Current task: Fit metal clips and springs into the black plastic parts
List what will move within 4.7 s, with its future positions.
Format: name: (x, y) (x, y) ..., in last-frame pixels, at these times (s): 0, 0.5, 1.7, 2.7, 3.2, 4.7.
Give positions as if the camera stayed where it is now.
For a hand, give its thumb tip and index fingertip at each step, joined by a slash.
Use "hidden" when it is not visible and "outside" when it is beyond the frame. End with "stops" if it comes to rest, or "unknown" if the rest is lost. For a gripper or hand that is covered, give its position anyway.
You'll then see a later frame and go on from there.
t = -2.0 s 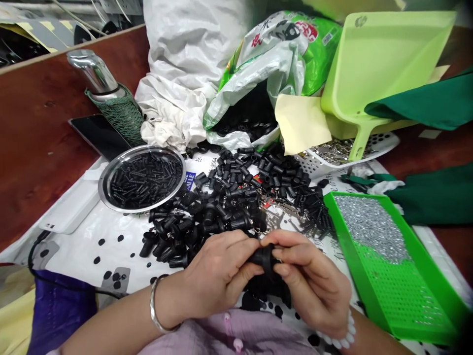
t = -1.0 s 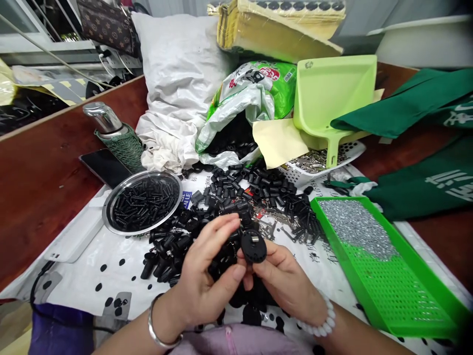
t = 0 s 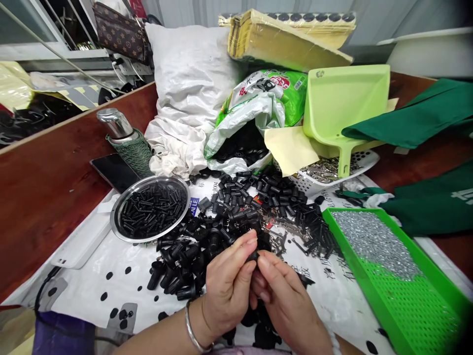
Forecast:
thin metal clip: hidden hidden hidden hidden (292, 221) (263, 235)
left hand: (247, 265)/(258, 243) (245, 257)/(256, 237) (229, 231)/(233, 214) (231, 229)/(233, 214) (230, 226)/(235, 217) (262, 231)/(257, 222)
right hand: (259, 258)/(258, 282) (258, 250)/(258, 276) (308, 216)/(303, 216) (295, 233)/(293, 236) (296, 234)/(298, 242) (275, 241)/(260, 237)

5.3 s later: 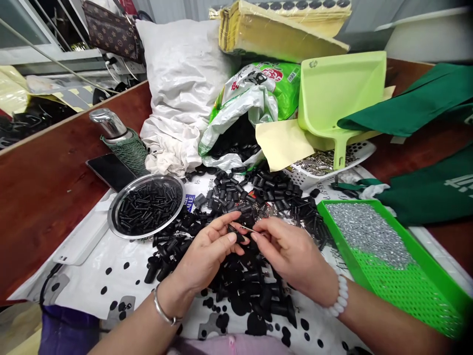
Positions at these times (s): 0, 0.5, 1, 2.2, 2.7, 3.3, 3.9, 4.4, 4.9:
black round plastic cap: (234, 234) (232, 240) (235, 238) (238, 242) (238, 245) (242, 251) (238, 251) (233, 250) (246, 256)
thin metal clip: (248, 229) (241, 239) (243, 240) (234, 244) (242, 244) hidden hidden (235, 248) (253, 255)
left hand: (239, 234)/(241, 214) (231, 243)/(238, 226) (236, 243)/(238, 227) (243, 249)/(242, 238) (233, 251)/(248, 239) (236, 251)/(239, 262) (228, 249)/(241, 250) (228, 246)/(241, 250) (238, 251)/(248, 256)
right hand: (257, 233)/(253, 236) (254, 241)/(249, 249) (249, 245)/(237, 243) (243, 245)/(242, 257) (246, 244)/(244, 253) (239, 266)/(230, 240) (230, 264)/(226, 238) (246, 255)/(243, 237) (257, 258)/(251, 256)

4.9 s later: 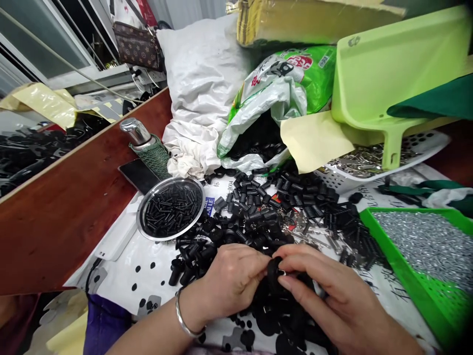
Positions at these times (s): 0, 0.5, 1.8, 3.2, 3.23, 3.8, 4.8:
black round plastic cap: (275, 273) (339, 260) (276, 301) (257, 280) (256, 281) (253, 278) (247, 273)
thin metal clip: (284, 273) (326, 252) (264, 293) hidden hidden hidden hidden
black plastic tube: hidden hidden (249, 289) (248, 281) (248, 281) (242, 273) (240, 271)
left hand: (265, 266)/(277, 273) (231, 193)/(226, 190) (251, 293)/(263, 283) (242, 263)/(258, 237) (241, 260)/(257, 236) (239, 248)/(258, 236) (235, 246)/(250, 232)
right hand: (288, 277)/(282, 275) (352, 272)/(354, 261) (303, 308)/(279, 311) (273, 285)/(258, 288) (271, 282)/(257, 285) (273, 285)/(244, 265) (252, 288)/(240, 259)

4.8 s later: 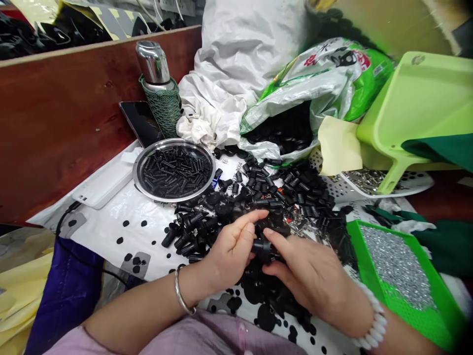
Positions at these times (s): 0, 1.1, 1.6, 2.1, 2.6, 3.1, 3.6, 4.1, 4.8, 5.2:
thin metal clip: hidden hidden hidden (315, 228) (351, 237) (356, 248) (342, 250) (316, 246) (302, 247) (297, 243)
black round plastic cap: hidden hidden hidden hidden hidden hidden (294, 214) (289, 231) (288, 237) (292, 238)
left hand: (254, 223)/(267, 214) (232, 200)/(236, 186) (231, 192)/(234, 182) (235, 184)/(237, 179) (249, 166)/(251, 163) (268, 158)/(264, 153) (295, 209)/(288, 206) (295, 234)/(280, 225) (285, 243)/(281, 233) (291, 236)/(281, 233)
right hand: (272, 264)/(265, 236) (341, 222)/(332, 220) (324, 228)/(323, 235) (320, 237)/(318, 247) (356, 239)/(345, 225) (367, 244)/(357, 240) (364, 260)/(354, 253) (338, 270)/(328, 265) (313, 255)/(300, 252) (305, 248)/(299, 244)

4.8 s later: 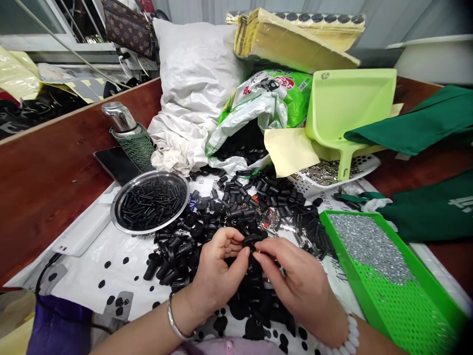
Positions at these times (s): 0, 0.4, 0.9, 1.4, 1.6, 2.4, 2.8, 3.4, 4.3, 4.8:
thin metal clip: (255, 249) (252, 247) (267, 238) (280, 230) (282, 228) (273, 231) (254, 262) (258, 271) hidden hidden
black round plastic cap: (250, 243) (249, 243) (247, 249) (294, 233) (294, 235) (286, 239) (266, 267) (250, 272) (245, 273) (243, 275)
black plastic tube: hidden hidden hidden hidden hidden (245, 226) (238, 259) (237, 270) (232, 270) (233, 275)
left hand: (247, 249)/(243, 240) (246, 241)/(242, 240) (248, 250)/(250, 241) (220, 187)/(219, 187) (222, 183)/(218, 181) (242, 229)/(254, 222) (240, 265)/(254, 254) (237, 270)/(245, 264) (234, 271)/(244, 272) (236, 278)/(237, 290)
right hand: (264, 254)/(253, 254) (260, 250)/(253, 247) (257, 253)/(251, 254) (302, 241)/(301, 238) (305, 240)/(304, 235) (297, 247)/(295, 243) (282, 277)/(271, 276) (266, 282)/(254, 265) (248, 282)/(240, 260) (252, 283)/(236, 262)

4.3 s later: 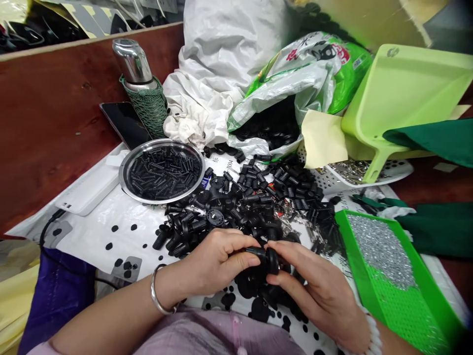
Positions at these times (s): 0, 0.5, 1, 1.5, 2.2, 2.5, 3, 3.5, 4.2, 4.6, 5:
thin metal clip: hidden hidden hidden hidden (280, 246) hidden hidden hidden (272, 219) (287, 229) hidden
black round plastic cap: (272, 261) (268, 262) (261, 249) (265, 240) (272, 246) (276, 252) (274, 257) (276, 260) (269, 222) (283, 234) (268, 224)
black plastic tube: (256, 255) (257, 260) (251, 250) (255, 240) (257, 245) (262, 249) (262, 253) (264, 256) (272, 251) (277, 248) (280, 229)
left hand: (259, 257)/(267, 259) (263, 265)/(259, 276) (253, 255)/(254, 260) (254, 245)/(259, 239) (258, 249)/(264, 247) (265, 256)/(271, 255) (262, 258)/(270, 256) (264, 262)/(268, 264) (263, 238)/(265, 219) (257, 251)/(274, 217) (256, 235)/(277, 210)
right hand: (277, 271)/(268, 247) (277, 271)/(263, 249) (269, 257)/(259, 236) (272, 237)/(267, 234) (272, 251)/(267, 244) (280, 268)/(272, 241) (280, 271)/(272, 239) (279, 275)/(272, 243) (275, 240)/(267, 226) (277, 246)/(268, 247) (278, 235)/(269, 222)

